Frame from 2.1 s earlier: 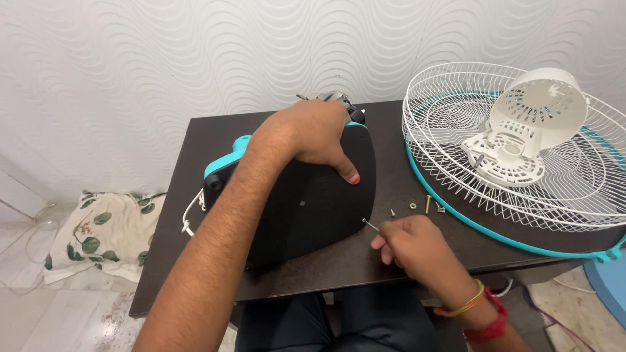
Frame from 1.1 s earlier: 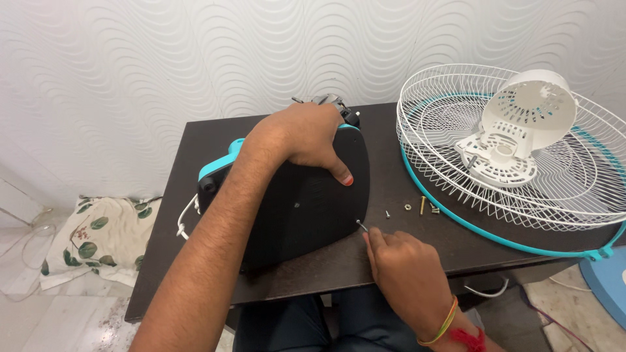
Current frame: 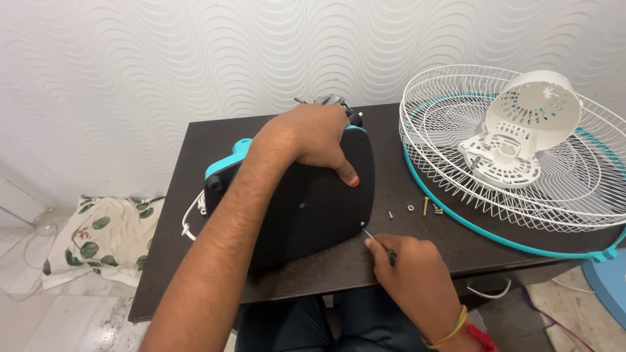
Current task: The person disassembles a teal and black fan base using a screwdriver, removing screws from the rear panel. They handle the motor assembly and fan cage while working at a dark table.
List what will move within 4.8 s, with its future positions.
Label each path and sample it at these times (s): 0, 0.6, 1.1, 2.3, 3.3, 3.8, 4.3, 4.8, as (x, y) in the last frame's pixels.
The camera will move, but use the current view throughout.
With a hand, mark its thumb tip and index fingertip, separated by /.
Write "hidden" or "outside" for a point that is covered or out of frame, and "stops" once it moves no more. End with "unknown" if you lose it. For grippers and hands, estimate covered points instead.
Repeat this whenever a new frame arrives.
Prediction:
right hand: (370, 240)/(373, 243) (370, 233)/(365, 249) (371, 237)/(373, 233) (372, 238)/(376, 237) (375, 230)/(377, 246) stops

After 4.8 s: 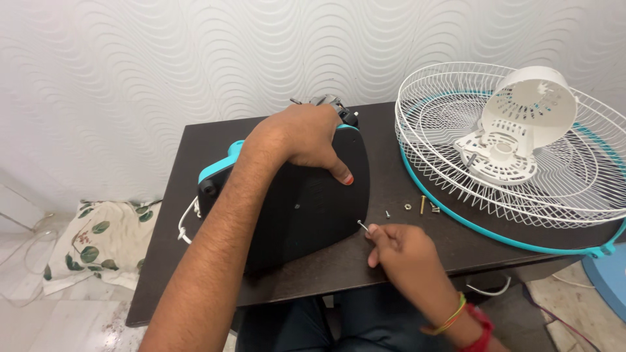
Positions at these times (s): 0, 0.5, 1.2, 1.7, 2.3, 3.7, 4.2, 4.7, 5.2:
green-handled screwdriver: (379, 240) (388, 245) (383, 246) (388, 244) (390, 248) (381, 245) (382, 244) (384, 244) (387, 250)
right hand: (371, 230)/(367, 244) (370, 230)/(365, 242) (366, 235)/(369, 234) (375, 236)/(379, 236) (373, 238)/(376, 233) (366, 235)/(372, 247) (370, 234)/(368, 250) (369, 236)/(372, 231) (372, 237)/(374, 235)

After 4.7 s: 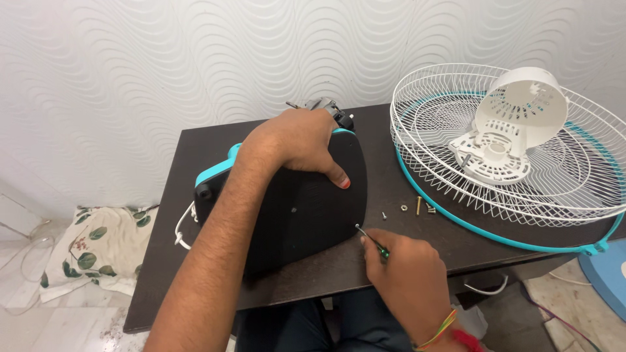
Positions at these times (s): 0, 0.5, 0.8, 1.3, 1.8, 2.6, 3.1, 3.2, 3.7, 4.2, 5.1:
green-handled screwdriver: (379, 247) (382, 254) (378, 249) (372, 243) (383, 250) (382, 253) (383, 254) (383, 254) (387, 250) (387, 238) (379, 261)
right hand: (364, 240)/(367, 234) (367, 241)/(370, 238) (365, 239)/(368, 249) (364, 244)/(366, 236) (370, 244)/(368, 247) (365, 242)/(365, 244) (367, 246)/(369, 241) (368, 247)/(367, 244) (372, 246)/(374, 239) (360, 234)/(372, 239) (366, 240)/(355, 257)

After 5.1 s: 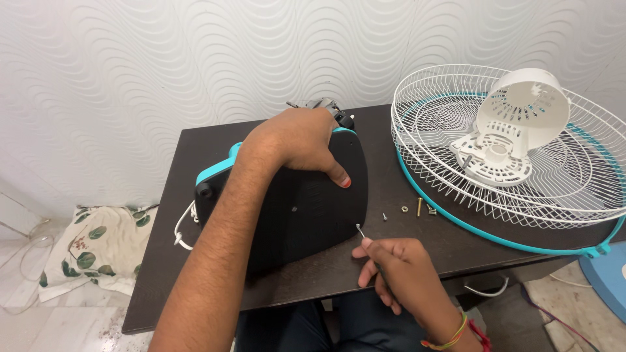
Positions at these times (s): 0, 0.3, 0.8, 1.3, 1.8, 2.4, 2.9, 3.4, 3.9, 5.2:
green-handled screwdriver: (379, 262) (383, 267) (385, 253) (384, 253) (383, 252) (386, 251) (384, 252) (388, 252) (387, 255) (377, 235)
right hand: (367, 241)/(356, 257) (370, 238)/(354, 257) (365, 241)/(369, 243) (368, 245)/(370, 246) (366, 242)/(368, 245) (365, 239)/(371, 243) (372, 241)/(366, 260) (369, 240)/(374, 236) (370, 244)/(374, 240) (355, 229)/(362, 226)

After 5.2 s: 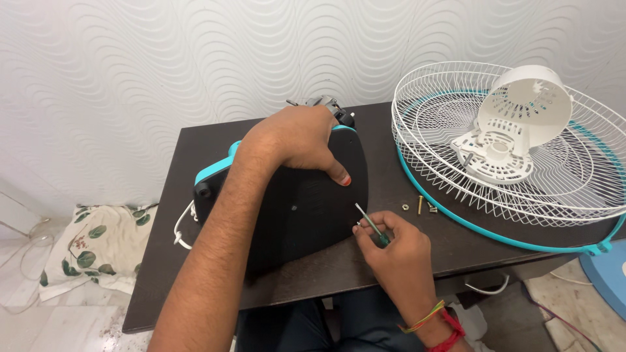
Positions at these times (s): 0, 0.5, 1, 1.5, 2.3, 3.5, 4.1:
green-handled screwdriver: (378, 233) (377, 231) (378, 235) (407, 234) (420, 225) (355, 209) (356, 205)
small silver screw: (358, 225) (358, 224) (353, 228) (382, 226) (392, 219) hidden hidden
left hand: (340, 189)/(312, 155) (340, 189)/(313, 152) (339, 189)/(311, 156) (339, 186)/(312, 153) (367, 160)/(316, 135) (251, 220)/(217, 177) (270, 225)/(225, 196)
right hand: (356, 227)/(362, 224) (359, 229)/(362, 225) (353, 233)/(360, 228) (381, 232)/(390, 223) (394, 224)/(404, 216) (350, 217)/(347, 193) (355, 218)/(355, 203)

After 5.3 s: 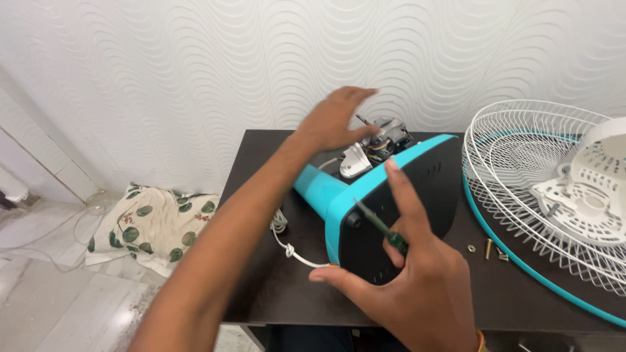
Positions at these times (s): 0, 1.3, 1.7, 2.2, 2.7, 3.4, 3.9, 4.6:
teal and black fan base: (381, 203) (373, 198) (376, 200) (375, 208) (388, 213) (378, 214) (379, 217) (379, 219)
green-handled screwdriver: (389, 234) (383, 243) (387, 247) (393, 227) (424, 272) (401, 274) (398, 262) (383, 279)
metal fan motor assembly: (387, 137) (320, 136) (315, 137) (322, 139) stops
left hand: (379, 132)/(377, 87) (336, 147)/(314, 110) (361, 114)/(341, 106) (414, 154)/(420, 137) (318, 193)/(347, 145) (356, 244)/(331, 182) (349, 240)/(330, 180) (349, 242)/(328, 183)
right hand: (315, 274)/(399, 162) (343, 259)/(367, 176) (343, 263)/(369, 177) (383, 248)/(390, 220) (400, 263)/(396, 245) (378, 266)/(375, 245) (380, 258)/(378, 242) (362, 271)/(358, 253)

